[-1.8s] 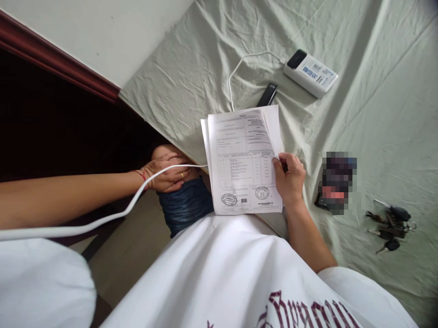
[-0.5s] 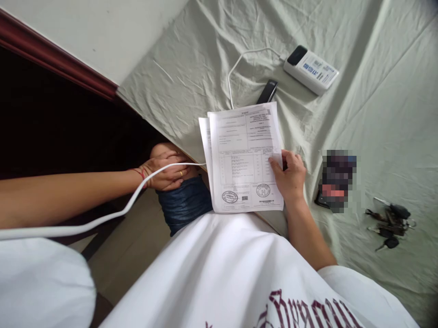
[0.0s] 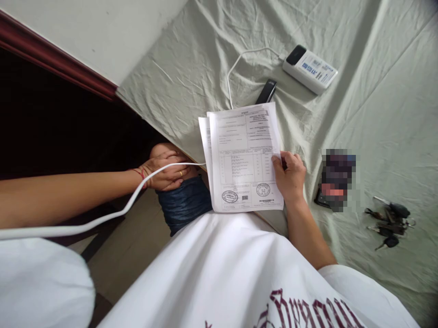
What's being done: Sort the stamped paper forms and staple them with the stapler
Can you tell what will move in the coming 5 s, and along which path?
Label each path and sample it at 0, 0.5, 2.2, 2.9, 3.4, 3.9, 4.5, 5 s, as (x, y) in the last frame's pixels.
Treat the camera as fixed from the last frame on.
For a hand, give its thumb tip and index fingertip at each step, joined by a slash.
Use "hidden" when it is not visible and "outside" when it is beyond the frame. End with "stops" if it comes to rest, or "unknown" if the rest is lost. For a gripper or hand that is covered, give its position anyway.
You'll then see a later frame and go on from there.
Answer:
stamped paper form: (246, 159) (246, 158) (370, 158) (368, 149) (367, 150) (365, 148) (366, 151) (263, 152)
right hand: (276, 157)/(275, 159) (278, 158)/(276, 158) (309, 153)/(296, 149) (304, 159)/(299, 158) (305, 159)/(297, 158) (303, 159)/(299, 157) (302, 159)/(292, 159) (288, 155)/(285, 156)

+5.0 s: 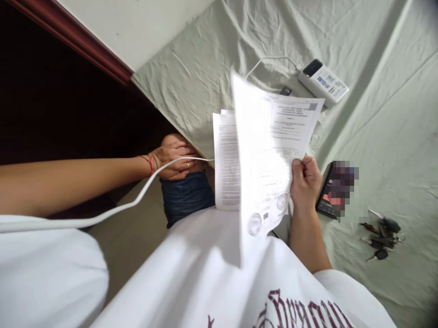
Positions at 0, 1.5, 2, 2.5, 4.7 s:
stamped paper form: (272, 155) (252, 165) (249, 166) (254, 181) (331, 165)
stack of printed paper sheets: (229, 161) (256, 164) (254, 164) (254, 177) (331, 159)
left hand: (186, 173)/(195, 164) (227, 192)/(229, 201) (221, 184)/(226, 194) (219, 183)/(223, 182) (248, 192)/(251, 166)

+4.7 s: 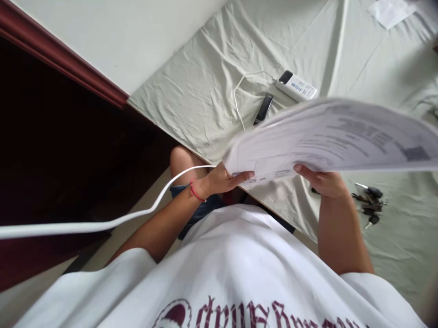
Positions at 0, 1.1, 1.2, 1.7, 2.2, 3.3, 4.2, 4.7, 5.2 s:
stamped paper form: (315, 144) (268, 174) (270, 175) (277, 184) (275, 187) (271, 176) (269, 172) (269, 178) (270, 179)
stack of printed paper sheets: (315, 144) (268, 174) (270, 175) (277, 184) (275, 187) (271, 176) (269, 172) (269, 178) (270, 179)
left hand: (257, 177)/(253, 158) (245, 149)/(243, 154) (246, 147)/(244, 154) (258, 150)/(261, 157) (254, 148)/(258, 156) (252, 159)/(250, 165) (249, 158)/(247, 165) (251, 162)/(245, 170) (255, 165)/(252, 171)
right hand: (292, 170)/(298, 157) (292, 161)/(284, 160) (294, 161)/(287, 160) (271, 132)/(266, 130) (268, 128)/(267, 138) (265, 124)/(263, 130) (255, 108)/(260, 95) (257, 114)/(260, 99) (258, 116)/(261, 100)

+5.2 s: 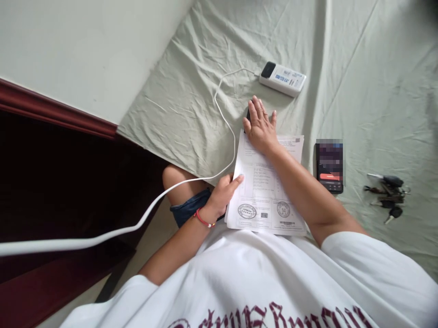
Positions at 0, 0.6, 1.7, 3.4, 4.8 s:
stamped paper form: (266, 186) (275, 195) (261, 160) hidden (264, 171)
stack of printed paper sheets: (266, 186) (275, 195) (221, 167) (234, 172) (218, 171)
left hand: (247, 175)/(247, 179) (256, 205)/(258, 207) (226, 182)/(224, 177) (225, 181)/(227, 178) (228, 183)/(227, 182)
right hand: (244, 117)/(246, 98) (281, 145)/(288, 126) (286, 164)/(284, 162) unknown

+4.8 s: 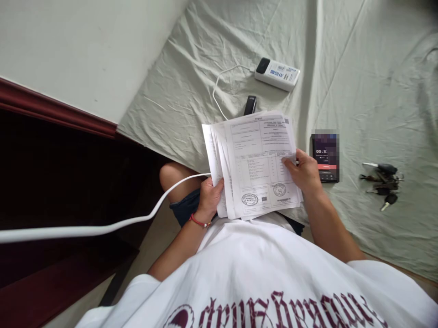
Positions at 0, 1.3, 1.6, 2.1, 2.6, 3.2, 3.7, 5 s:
stamped paper form: (261, 165) (270, 149) (269, 152) (266, 162) (260, 166) (264, 165) (329, 118) (254, 166)
stack of printed paper sheets: (218, 166) (218, 160) (218, 160) (218, 162) (215, 165) (218, 164) (235, 165) (216, 162)
right hand: (284, 159)/(284, 159) (293, 152)/(289, 146) (291, 153)/(288, 148) (289, 158)/(286, 153) (284, 160)/(287, 164) (286, 160)/(285, 156) (335, 145)/(342, 140) (276, 158)/(273, 156)

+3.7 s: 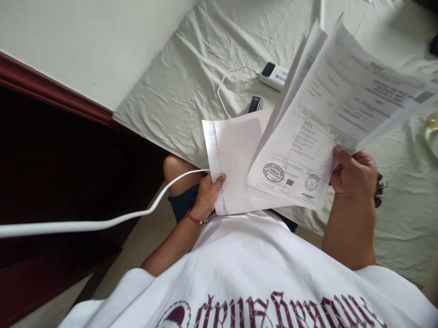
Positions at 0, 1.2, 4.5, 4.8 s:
stamped paper form: (328, 123) (254, 164) (276, 160) (274, 161)
stack of printed paper sheets: (236, 162) (217, 158) (276, 156) (276, 157)
right hand: (332, 148)/(339, 143) (276, 158)/(274, 156) (290, 170)/(291, 155) (289, 169)/(289, 157)

